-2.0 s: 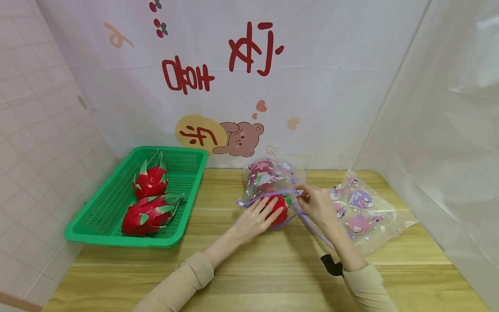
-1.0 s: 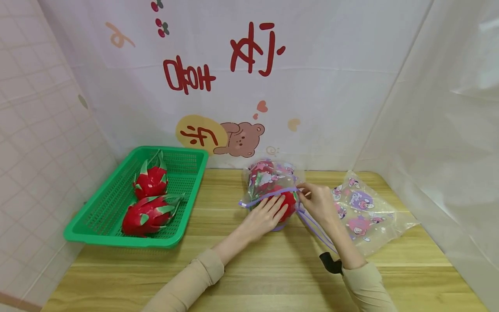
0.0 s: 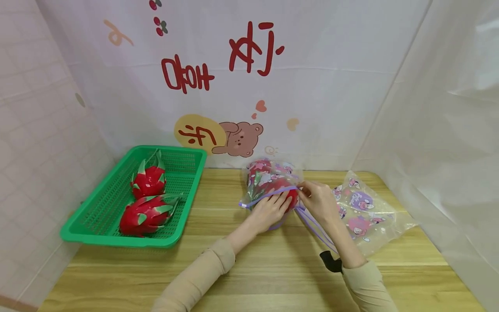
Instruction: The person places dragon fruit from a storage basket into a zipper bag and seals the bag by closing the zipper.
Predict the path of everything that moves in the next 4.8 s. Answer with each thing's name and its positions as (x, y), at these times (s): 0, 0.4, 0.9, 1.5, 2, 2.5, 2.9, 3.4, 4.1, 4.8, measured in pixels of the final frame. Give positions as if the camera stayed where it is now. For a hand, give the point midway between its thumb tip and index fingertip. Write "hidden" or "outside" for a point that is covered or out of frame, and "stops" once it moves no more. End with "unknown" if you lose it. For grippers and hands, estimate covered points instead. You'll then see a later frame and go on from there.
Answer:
red dragon fruit: (280, 196) (279, 195) (280, 191) (281, 188) stops
left hand: (287, 204) (287, 201) (286, 195) (286, 192) (289, 195) (279, 209) (244, 205) (239, 204) (236, 207) (230, 205)
right hand: (299, 190) (299, 189) (299, 188) (300, 183) (300, 183) (298, 186) (297, 192) (303, 209) (308, 211) (298, 210)

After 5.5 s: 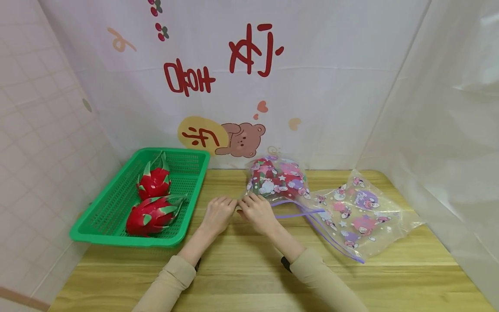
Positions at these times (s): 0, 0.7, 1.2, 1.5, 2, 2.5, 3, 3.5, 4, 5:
red dragon fruit: (288, 185) (288, 185) (288, 185) (288, 185) (288, 185) (288, 185) (288, 185) (278, 187) (276, 185) (280, 183)
left hand: (235, 205) (239, 205) (236, 203) (232, 201) (227, 200) (231, 200) (224, 209) (202, 206) stops
right hand: (239, 207) (244, 206) (255, 204) (279, 201) (315, 204) (310, 206) (292, 194) (276, 190) (276, 187) (280, 186)

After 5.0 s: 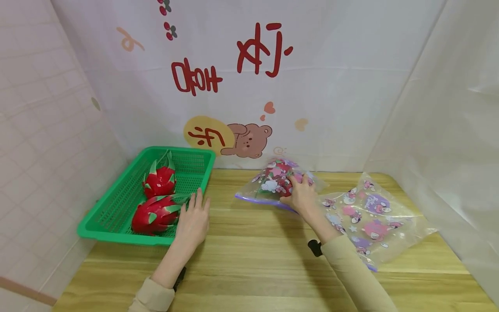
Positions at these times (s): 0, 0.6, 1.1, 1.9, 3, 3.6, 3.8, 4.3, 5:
printed zipper bag: (279, 182) (305, 183) (318, 184) (325, 192) stops
printed zipper bag: (372, 221) (372, 221) (372, 221) (411, 233) (403, 202) (327, 189) (308, 184) (274, 186) (264, 186)
red dragon fruit: (286, 185) (311, 187) (327, 188) (334, 193) stops
left hand: (208, 208) (206, 207) (207, 208) (209, 209) (207, 206) (205, 206) (205, 206) (206, 205) (243, 222)
right hand: (286, 188) (312, 188) (329, 189) (352, 231) (414, 190) (332, 176) (306, 180) (274, 185) (262, 185)

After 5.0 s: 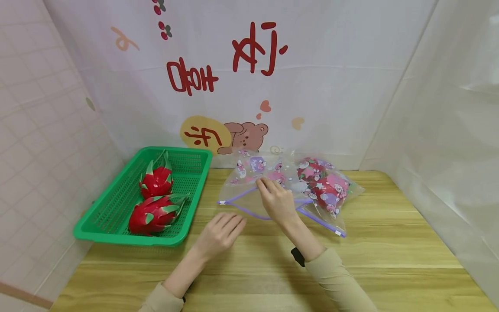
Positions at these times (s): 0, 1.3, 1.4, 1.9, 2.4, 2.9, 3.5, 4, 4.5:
printed zipper bag: (260, 183) (248, 183) (248, 183) (249, 183) (248, 184) (247, 188) stops
left hand: (241, 220) (229, 208) (228, 207) (229, 214) (227, 212) (230, 219) (167, 210) (163, 218) (159, 216)
right hand: (259, 184) (282, 182) (282, 182) (283, 178) (274, 183) (268, 184) stops

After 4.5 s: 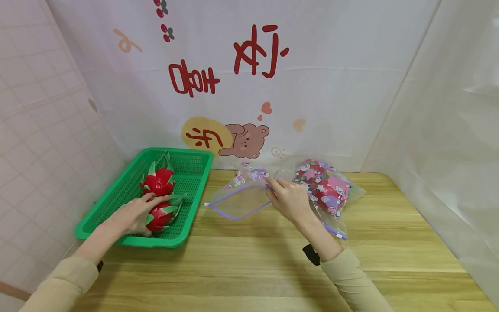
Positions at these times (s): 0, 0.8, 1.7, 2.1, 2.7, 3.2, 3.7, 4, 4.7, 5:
red dragon fruit: (155, 215) (168, 202) (213, 223) (221, 217) (231, 220) (227, 212) (235, 213) (237, 217) (227, 223) (226, 222)
left hand: (160, 217) (172, 206) (217, 231) (226, 224) (235, 228) (232, 217) (240, 219) (243, 223) (234, 228) (234, 227)
right hand: (268, 185) (269, 183) (270, 180) (266, 187) (267, 185) (264, 197) (258, 200) (254, 198) (253, 205) (258, 210)

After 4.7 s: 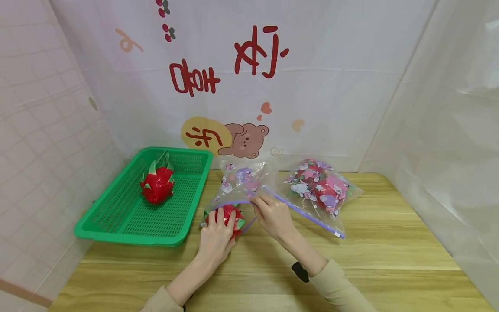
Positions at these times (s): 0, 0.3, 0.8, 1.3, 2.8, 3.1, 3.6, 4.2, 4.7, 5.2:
red dragon fruit: (227, 221) (226, 221) (228, 219) (228, 219) (234, 211) (234, 211) (234, 209) (239, 206) (236, 197) (230, 208)
left hand: (233, 226) (234, 226) (232, 219) (237, 224) (237, 214) (237, 216) (237, 211) (248, 209) (241, 203) (243, 204)
right hand: (253, 204) (257, 209) (259, 208) (261, 209) (258, 204) (260, 204) (260, 205) (256, 197) (258, 195) (266, 201)

